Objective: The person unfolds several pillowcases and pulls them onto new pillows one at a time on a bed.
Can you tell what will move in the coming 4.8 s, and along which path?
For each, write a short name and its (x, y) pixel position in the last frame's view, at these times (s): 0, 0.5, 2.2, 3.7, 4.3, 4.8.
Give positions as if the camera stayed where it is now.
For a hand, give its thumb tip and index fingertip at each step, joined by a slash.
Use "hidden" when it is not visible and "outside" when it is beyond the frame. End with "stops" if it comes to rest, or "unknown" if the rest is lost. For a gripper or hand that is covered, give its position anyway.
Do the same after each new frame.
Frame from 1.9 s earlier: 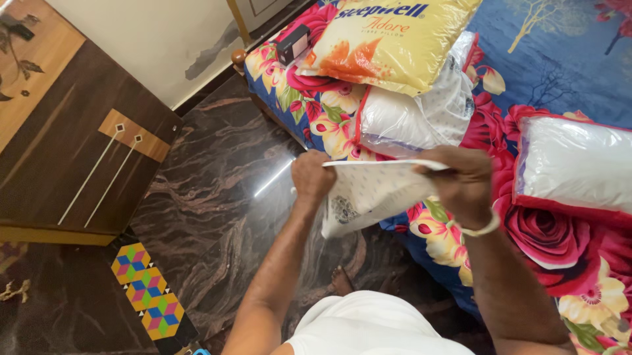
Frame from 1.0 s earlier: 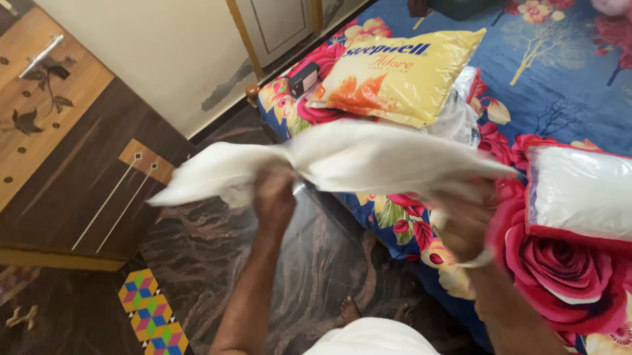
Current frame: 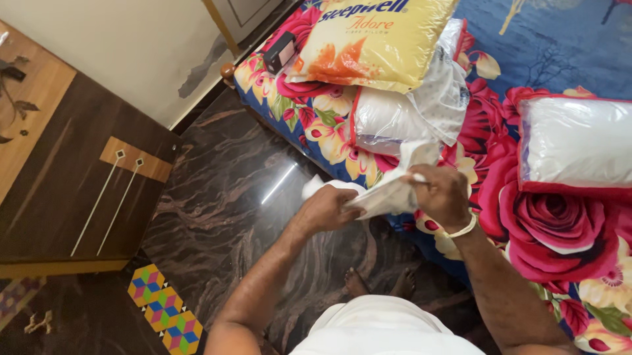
white pillowcase with blue print: (385, 192) (382, 153) (608, 265) (608, 237) stops
white pillowcase with blue print: (442, 99) (442, 99) (442, 99) (442, 99) (466, 112) (509, 130)
left hand: (361, 213)/(355, 204) (316, 131)/(315, 123) (430, 214)/(436, 208) (447, 175)/(447, 173) (423, 154)/(425, 141) (451, 147)/(458, 135)
right hand: (408, 175)/(412, 170) (445, 137)/(448, 140) outside (459, 196)/(467, 173) (466, 165)/(464, 158) (540, 201)/(539, 190)

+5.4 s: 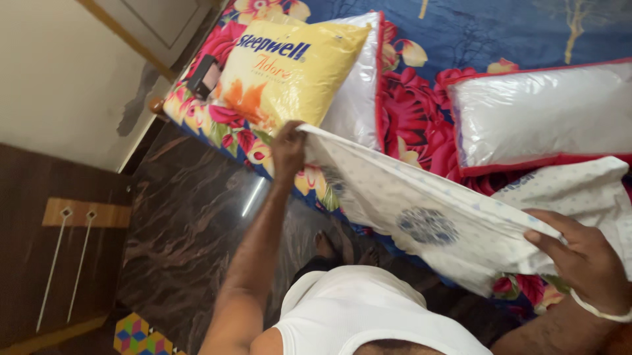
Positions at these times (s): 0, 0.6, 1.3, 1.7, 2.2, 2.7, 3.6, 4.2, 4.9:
white pillowcase with blue print: (420, 215) (257, 155) (229, 191) (321, 188) (292, 276) (308, 258) (290, 221) (337, 187) (379, 162)
left hand: (303, 131)/(303, 127) (65, 175)/(69, 167) (18, 219)/(17, 233) (160, 256)/(162, 260) (274, 243)/(273, 236) (260, 226)/(259, 217) (217, 193)/(217, 189) (21, 246)/(44, 248) (60, 215)/(82, 213)
right hand: (527, 236)/(518, 216) (375, 104)/(368, 97) (355, 105)/(343, 99) (381, 230)/(377, 225) (297, 254)/(289, 223) (283, 224)/(284, 226) (305, 223)/(307, 218) (384, 196)/(394, 189) (408, 164)/(411, 155)

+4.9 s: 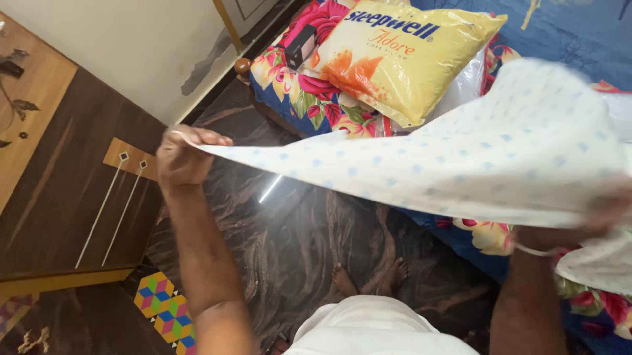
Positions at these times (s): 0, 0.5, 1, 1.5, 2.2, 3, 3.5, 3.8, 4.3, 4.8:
white pillowcase with blue print: (464, 163) (347, 240) (426, 227) (554, 239) (540, 222) stops
yellow Sleepwell pillow: (403, 57) (403, 57) (403, 57) (403, 57) (403, 57) (425, 27) outside outside outside outside
white pillow in red-trimmed plastic bag: (462, 89) (462, 89) (462, 89) (462, 89) (462, 89) (462, 89) (462, 89) (462, 89) (481, 59) (476, 73)
left hand: (192, 131)/(209, 135) (289, 164)/(296, 162) (445, 233)/(451, 219) (461, 188)/(461, 187) (376, 136)/(374, 137) (376, 84)/(381, 90) (416, 71)/(405, 67) (491, 55)/(476, 38) (432, 116)/(424, 101) (403, 120)/(388, 125)
right hand: (498, 170)/(500, 163) (425, 235)/(418, 222) (431, 240)/(431, 224) outside (481, 189)/(489, 163) (445, 73)/(452, 76) (481, 62)/(486, 57) (564, 74)/(572, 69) (505, 128)/(501, 129) (464, 158)/(461, 164)

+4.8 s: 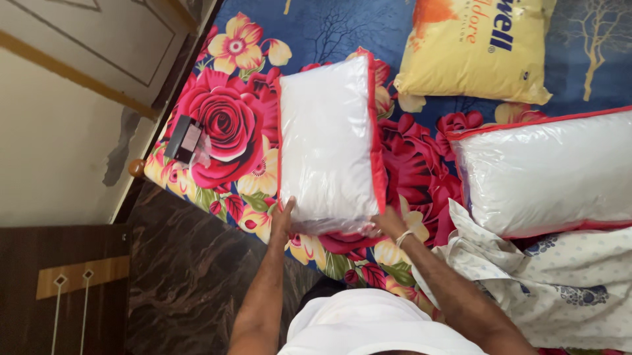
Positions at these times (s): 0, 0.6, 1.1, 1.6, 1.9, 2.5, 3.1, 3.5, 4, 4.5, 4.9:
white pillow in red-trimmed plastic bag: (329, 146) (384, 119) (392, 122) (460, 135) (463, 142) (458, 146) (457, 148) (455, 148) (453, 150) stops
left hand: (291, 197)/(286, 198) (269, 182)/(231, 127) (270, 151)/(256, 133) (343, 173)/(341, 161) (387, 169)/(395, 142) (403, 179)/(395, 151) (397, 168)/(412, 148) (420, 185)/(413, 150) (412, 181)/(403, 154) (386, 185)/(381, 166) (378, 191)/(369, 173)
right hand: (367, 216)/(370, 217) (463, 116)/(449, 119) (458, 152)/(485, 132) (543, 158)/(560, 148) (415, 172)/(429, 139) (454, 157)/(487, 136) (449, 160)/(480, 141) (451, 163)/(479, 144) (452, 164)/(470, 151) (459, 153)/(477, 147) (487, 150)/(508, 143)

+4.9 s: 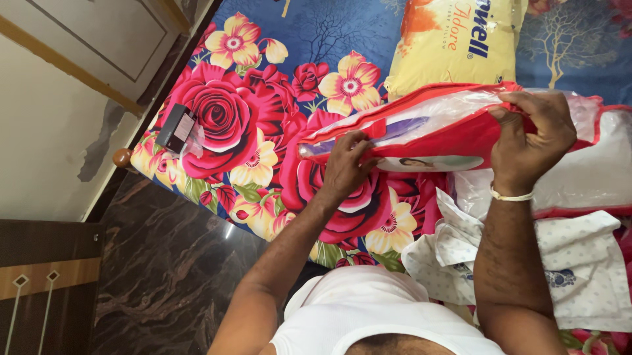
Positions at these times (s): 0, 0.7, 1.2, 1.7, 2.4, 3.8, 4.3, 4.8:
white pillowcase with blue print: (444, 251) (444, 251) (444, 251) (444, 251) (444, 251) (444, 251) (454, 239) outside
white pillow in red-trimmed plastic bag: (444, 130) (436, 147) (420, 170) (423, 169) (336, 145) (328, 170) stops
left hand: (381, 160)/(373, 143) (364, 139)/(365, 134) (374, 150)/(369, 138) (374, 128)/(361, 127) (338, 165)/(331, 165) (327, 233)/(329, 223) (336, 237)/(337, 228) (414, 275)/(428, 226)
right hand: (486, 107)/(504, 98) (561, 112)/(581, 106) (525, 131)/(541, 128) (533, 138)/(549, 133) (445, 175)/(447, 169) (406, 227)/(425, 218) (431, 229)/(454, 239) (419, 270)/(414, 259)

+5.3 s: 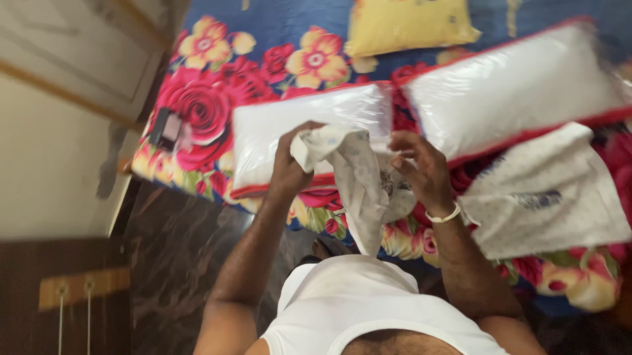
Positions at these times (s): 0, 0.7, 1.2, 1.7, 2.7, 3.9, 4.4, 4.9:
white pillowcase with blue print: (355, 177) (143, 265) (44, 329) (73, 204) outside outside outside outside
left hand: (328, 147)/(332, 133) (176, 192)/(175, 179) outside unknown
right hand: (393, 163)/(393, 143) (258, 240)/(257, 231) (220, 184)/(225, 183) (192, 82)/(196, 84) (210, 181)/(213, 177) (140, 268)/(132, 246) (138, 299)/(130, 297) (119, 279)/(106, 275)

